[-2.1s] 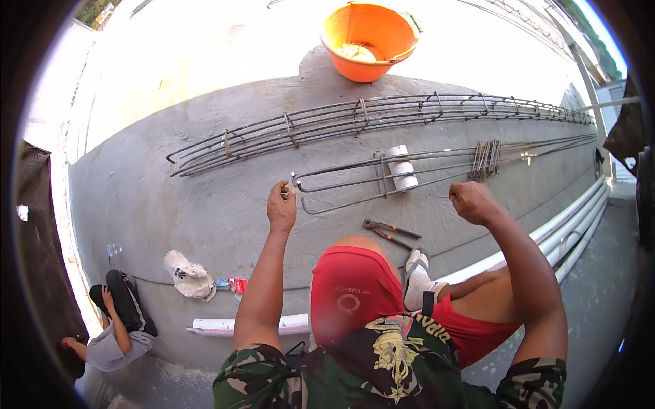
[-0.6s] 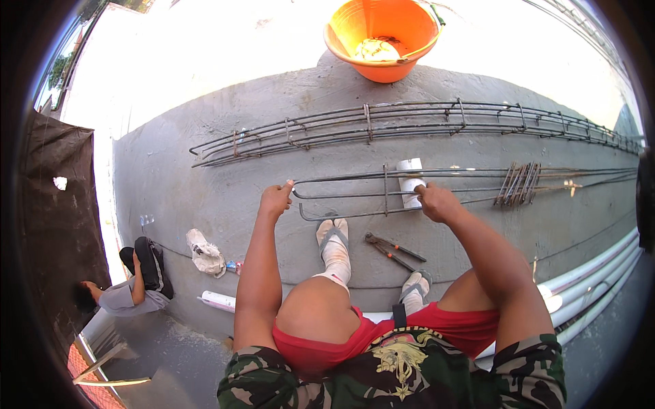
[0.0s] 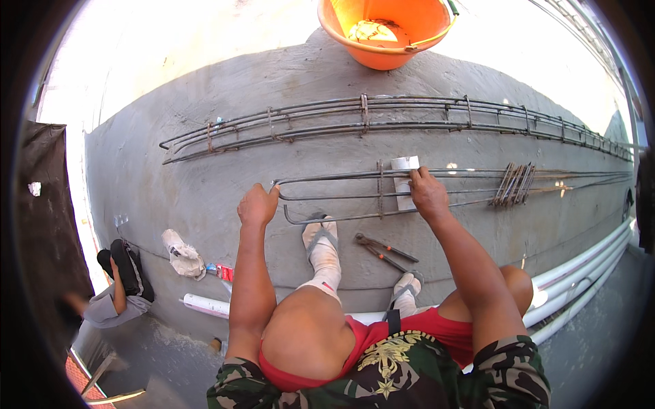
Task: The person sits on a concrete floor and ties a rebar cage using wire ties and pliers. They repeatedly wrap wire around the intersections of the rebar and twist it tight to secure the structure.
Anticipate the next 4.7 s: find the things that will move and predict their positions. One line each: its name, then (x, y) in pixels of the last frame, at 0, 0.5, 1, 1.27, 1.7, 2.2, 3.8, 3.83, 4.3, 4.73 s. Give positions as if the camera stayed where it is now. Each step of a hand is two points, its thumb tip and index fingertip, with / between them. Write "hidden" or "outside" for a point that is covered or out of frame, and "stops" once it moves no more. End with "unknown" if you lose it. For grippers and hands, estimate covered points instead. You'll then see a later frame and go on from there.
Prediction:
unfinished cage of long hooked rebar rods: (430, 184) (440, 184) (422, 185) (424, 187) (422, 184) (421, 184) (416, 183) (418, 183) (430, 183) (435, 182)
left hand: (276, 187)/(262, 197) (273, 191)/(274, 204) (273, 184)/(274, 197) (274, 182)/(275, 195) (279, 180)/(280, 190) (286, 186)/(286, 184) (285, 185)/(287, 184) (287, 179)/(287, 176) (391, 166)/(388, 162) (386, 169)/(384, 171)
right hand: (412, 183)/(414, 179) (413, 182)/(415, 182) (408, 187)/(410, 182) (406, 191)/(409, 191) (403, 193)/(405, 191) (404, 194)/(405, 191) (394, 169)/(396, 164) (394, 168)/(396, 164) (393, 169)/(395, 165) (396, 167)/(401, 162)

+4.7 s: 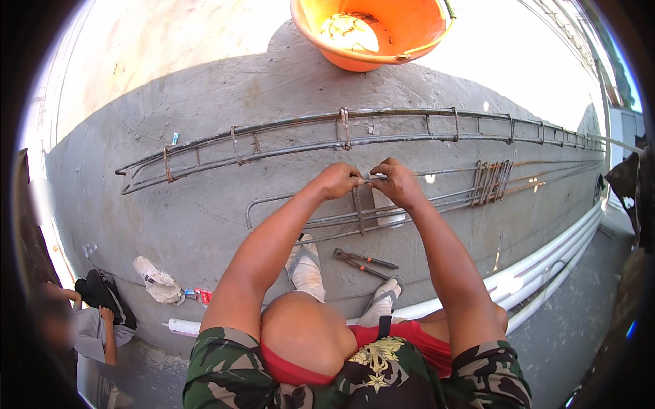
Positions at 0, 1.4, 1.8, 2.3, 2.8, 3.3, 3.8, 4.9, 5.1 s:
left hand: (362, 184)/(359, 183) (360, 180)/(358, 173) (361, 182)/(356, 178) (358, 180)/(352, 180) (359, 176)/(354, 176) (360, 175)/(356, 179) (354, 196)/(355, 188) (352, 174)/(347, 165) (353, 173)/(350, 168)
right hand: (374, 182)/(378, 175) (364, 190)/(359, 186) (362, 187)/(358, 188) (354, 189)/(351, 193) (355, 188)/(357, 189) (356, 187)/(357, 191) (357, 188)/(356, 189) (356, 186)/(363, 192) (357, 186)/(362, 193)

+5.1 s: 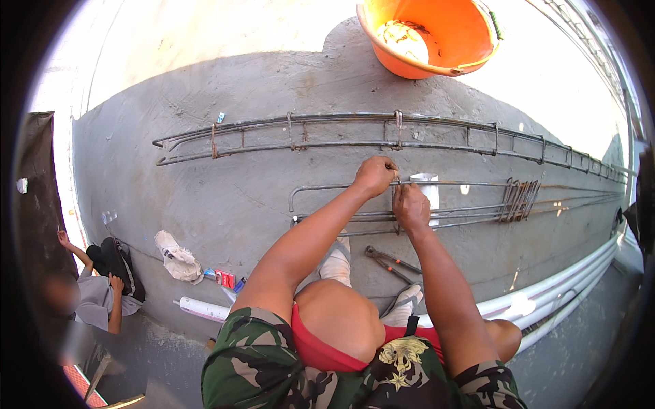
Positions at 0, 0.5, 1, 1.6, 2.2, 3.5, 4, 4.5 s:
pliers with black and orange handles: (391, 263) (391, 263) (391, 263) (389, 264) (387, 263) (430, 182) (428, 185) (432, 188)
left hand: (395, 175)/(393, 170) (392, 184)/(398, 173) (390, 181)/(394, 163) (287, 198)/(289, 200) (297, 201)/(297, 203) (299, 202)/(306, 205) stops
right hand: (397, 188)/(401, 196) (417, 192)/(418, 196) (406, 195)/(410, 198) (392, 280)/(405, 261) (397, 271)/(400, 263) (454, 195)/(448, 189) (454, 198)/(452, 197) (445, 206)/(456, 202)

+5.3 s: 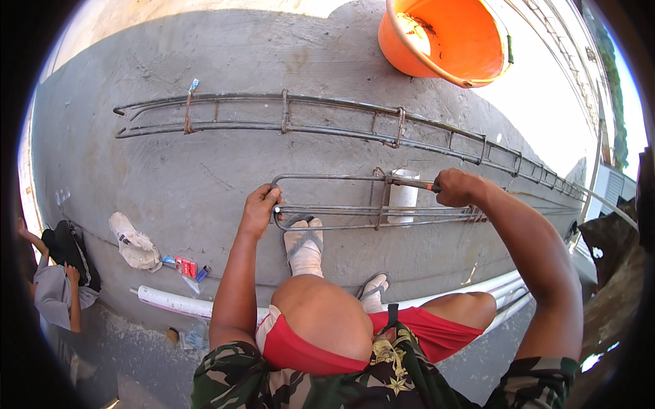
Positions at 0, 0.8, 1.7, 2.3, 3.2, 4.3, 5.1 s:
pliers with black and orange handles: (428, 186) (426, 173) (427, 174) (426, 186) (428, 190) (436, 188) (435, 205)
left hand: (278, 189)/(281, 194) (279, 189)/(281, 195) (279, 189)/(282, 195) (278, 190)/(282, 196) (310, 190)/(302, 169) (443, 203)/(448, 182) (422, 213)/(444, 164)
right hand: (440, 197)/(445, 195) (440, 175)/(438, 159) (443, 171)/(439, 157) (448, 201)/(455, 199) (457, 207)/(457, 203) (449, 202)/(459, 194) (454, 234)/(455, 238)

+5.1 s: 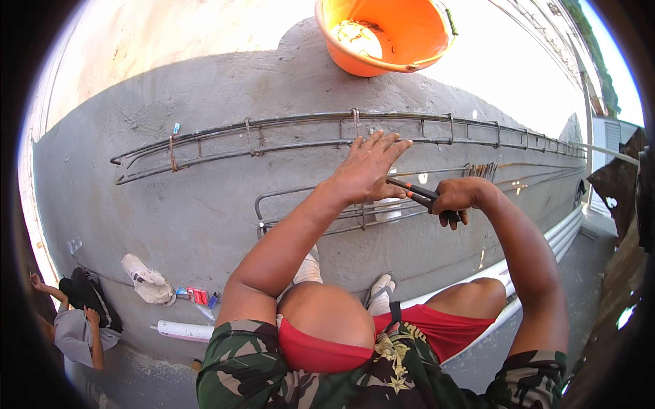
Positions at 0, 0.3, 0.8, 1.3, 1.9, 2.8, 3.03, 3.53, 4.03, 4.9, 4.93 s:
pliers with black and orange handles: (411, 191) (404, 216) (456, 234) (505, 251) (505, 239) (525, 230) (548, 228) (534, 244) (479, 236) (480, 244) (480, 244)
rectangular steel stirrup: hidden hidden hidden hidden hidden hidden hidden (507, 188) (507, 188) (448, 193) (443, 192)
thin tie wire: hidden hidden hidden hidden (429, 148) (456, 93) (467, 69) (466, 152) (443, 159) (440, 93) (437, 92)
left hand: (397, 202)/(407, 149) (362, 222)/(363, 203) (319, 213)/(317, 194) (453, 237)/(447, 228) (480, 189)/(463, 166) (501, 132)/(491, 131) (503, 101)/(497, 100) (490, 162)/(481, 162) (476, 162)/(464, 159) (509, 101)/(499, 102) (507, 100)/(497, 101)
right hand: (437, 215)/(441, 219) (411, 230)/(414, 230) (361, 329)/(353, 291) (467, 256)/(465, 238) (462, 238)/(452, 236) (483, 232)/(475, 192) (510, 218)/(500, 204) (514, 253)/(515, 249) (464, 240)/(472, 237) (428, 203)/(429, 204) (425, 204)/(426, 203)

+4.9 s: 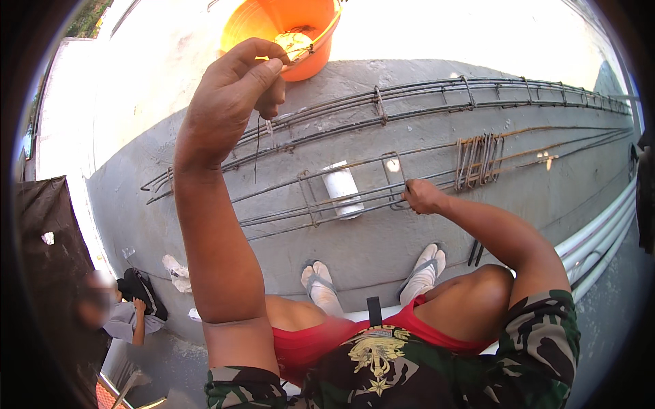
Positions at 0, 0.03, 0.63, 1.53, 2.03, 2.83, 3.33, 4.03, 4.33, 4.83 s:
rectangular steel stirrup: (395, 181) (388, 182) (374, 178) (379, 188) (379, 188) (379, 177) (378, 175) (382, 177) stops
thin tie wire: (268, 87) (266, 88) (249, 79) (369, 122) (398, 146) (393, 205) (393, 200) (390, 200) stops
left hand: (276, 60)/(286, 64) (274, 61)/(285, 65) (246, 62)/(264, 61) (356, 115)/(351, 114) (358, 160)/(346, 143) (390, 208)/(388, 192) (391, 200)/(387, 192) (390, 189)/(386, 188) (389, 191)/(386, 189) (388, 209)/(388, 204)
right hand: (404, 195)/(410, 196) (398, 196)/(404, 195) (378, 196)/(390, 196) (372, 136)/(378, 131) (401, 168)/(395, 160) (399, 213)/(395, 208) (390, 201)/(388, 200) (393, 204)/(393, 202) (386, 207)/(390, 204) (387, 205)/(388, 204)

